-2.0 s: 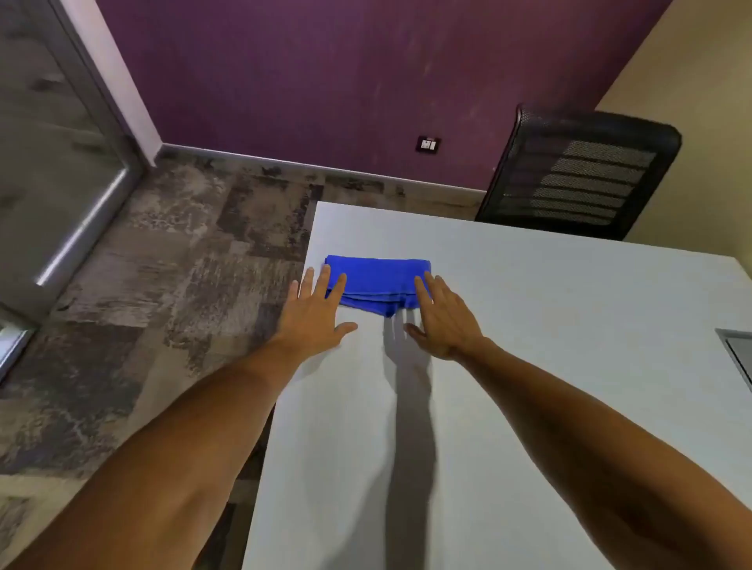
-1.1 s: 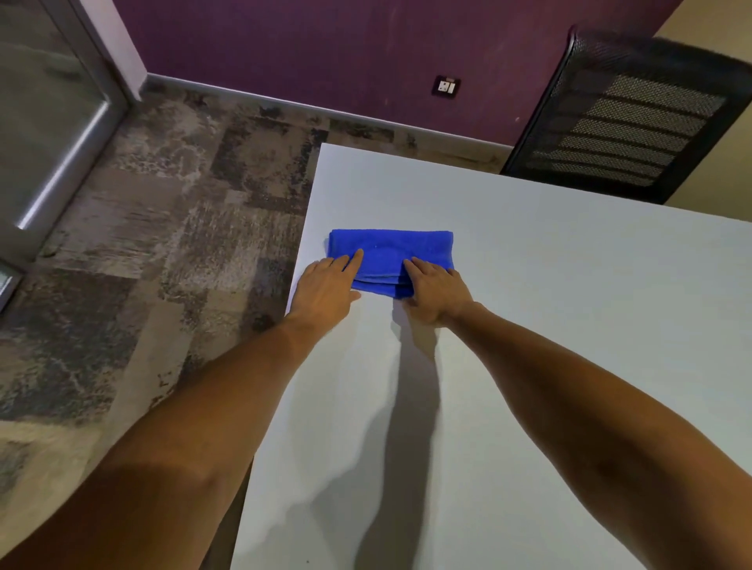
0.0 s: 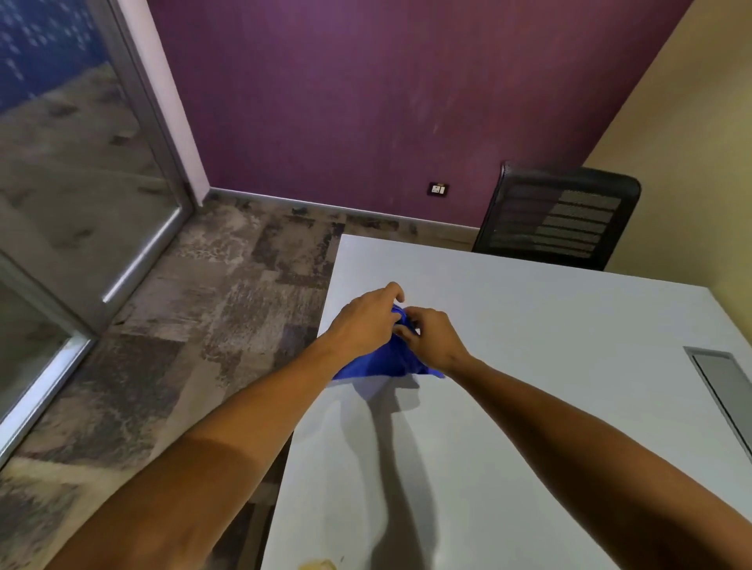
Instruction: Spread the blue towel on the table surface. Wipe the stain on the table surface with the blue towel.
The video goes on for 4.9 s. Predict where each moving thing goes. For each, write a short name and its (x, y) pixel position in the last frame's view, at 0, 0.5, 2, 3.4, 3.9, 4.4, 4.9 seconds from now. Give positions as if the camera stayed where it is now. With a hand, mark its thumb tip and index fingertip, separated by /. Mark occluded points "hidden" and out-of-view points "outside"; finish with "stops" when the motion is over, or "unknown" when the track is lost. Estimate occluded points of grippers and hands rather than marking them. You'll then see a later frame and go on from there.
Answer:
blue towel: (389, 355) (443, 424) outside outside outside outside outside
left hand: (394, 313)/(400, 298) (425, 389)/(413, 358) outside outside outside outside outside
right hand: (396, 324)/(397, 325) (479, 372)/(454, 379) outside outside outside outside outside/(446, 562)

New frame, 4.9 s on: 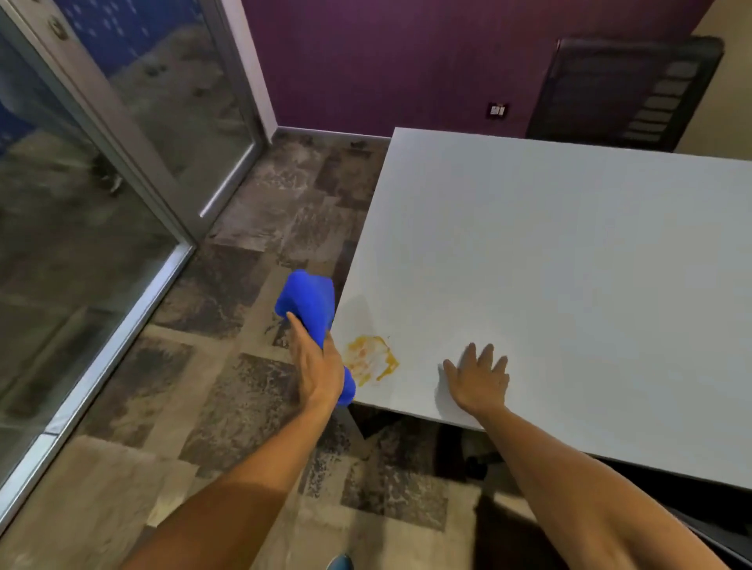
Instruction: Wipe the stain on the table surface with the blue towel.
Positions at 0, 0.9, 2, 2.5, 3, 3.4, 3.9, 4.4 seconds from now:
blue towel: (313, 317) (410, 337) (336, 351) (365, 381) (375, 371) (386, 327) (363, 306) (359, 376)
left hand: (321, 331)/(285, 315) (413, 356)/(425, 326) (368, 355)/(360, 329) (397, 396)/(389, 369) (415, 382)/(412, 353) (420, 335)/(416, 309) (392, 330)/(393, 302) (370, 407)/(394, 403)
right hand: (448, 362)/(475, 349) (432, 364)/(467, 342) unknown

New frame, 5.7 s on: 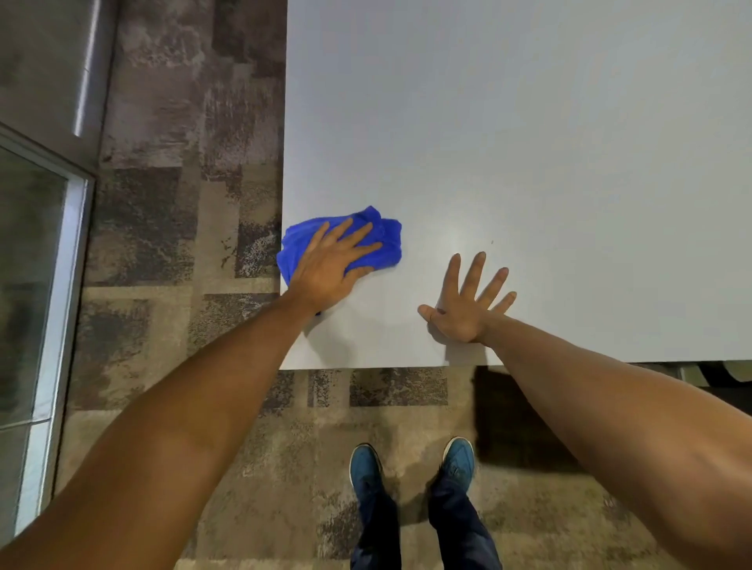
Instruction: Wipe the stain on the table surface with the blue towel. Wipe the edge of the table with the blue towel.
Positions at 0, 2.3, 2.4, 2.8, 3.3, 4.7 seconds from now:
blue towel: (341, 244) (240, 312) (294, 278) (356, 252) (356, 338) (412, 483)
left hand: (369, 266)/(378, 245) (248, 290)/(275, 276) (303, 242)/(327, 241) (374, 251)/(385, 227) (361, 366)/(388, 344) (374, 481)/(369, 460)

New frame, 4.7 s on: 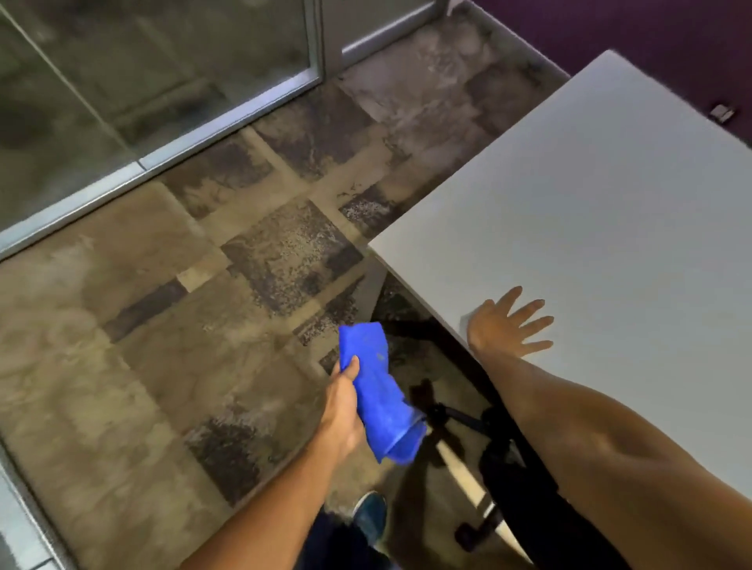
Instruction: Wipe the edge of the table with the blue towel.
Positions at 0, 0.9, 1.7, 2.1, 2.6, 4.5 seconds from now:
blue towel: (377, 391) (428, 338) (442, 305) (437, 298) (395, 254) (375, 263)
left hand: (360, 359)/(362, 351) (406, 317)/(397, 310) (420, 290)/(398, 294) (413, 277)/(388, 281) (369, 235)/(351, 238) (387, 253)/(367, 261)
right hand: (487, 303)/(515, 295) (490, 291)/(513, 280) (496, 291)/(518, 277) (499, 294)/(521, 277) (494, 292)/(516, 280) (489, 286)/(516, 275)

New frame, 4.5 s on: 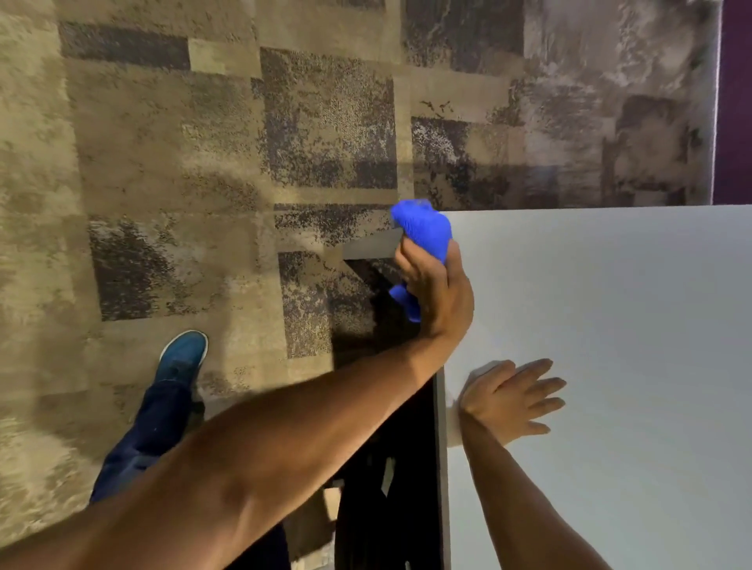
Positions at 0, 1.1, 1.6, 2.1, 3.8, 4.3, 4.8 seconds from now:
blue towel: (423, 241) (324, 260) (291, 302) (333, 299) hidden (552, 184) (465, 207)
left hand: (449, 244)/(416, 229) (307, 246)/(317, 244) (259, 274)/(290, 290) (330, 269)/(337, 286) unknown
right hand: (513, 360)/(544, 364) (509, 363)/(537, 366) (507, 365)/(539, 368) (528, 349)/(541, 363) (504, 261)/(546, 272) stops

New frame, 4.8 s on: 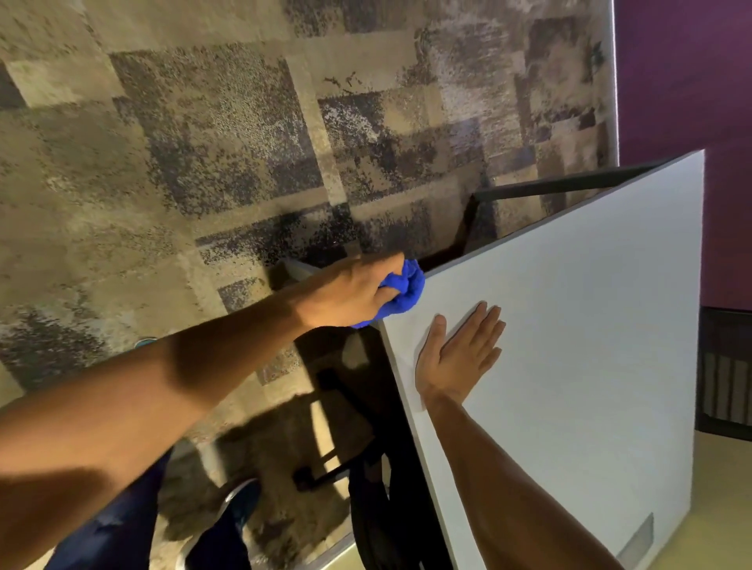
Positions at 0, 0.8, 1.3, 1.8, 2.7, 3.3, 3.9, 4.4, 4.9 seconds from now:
blue towel: (401, 290) (388, 203) (462, 218) (488, 247) (377, 307) (407, 280) (427, 272) (442, 266) (387, 284)
left hand: (384, 282)/(385, 281) (401, 186)/(392, 169) (466, 216)/(460, 190) (486, 265)/(478, 234) (402, 342)/(380, 295) (410, 291)/(398, 285) unknown

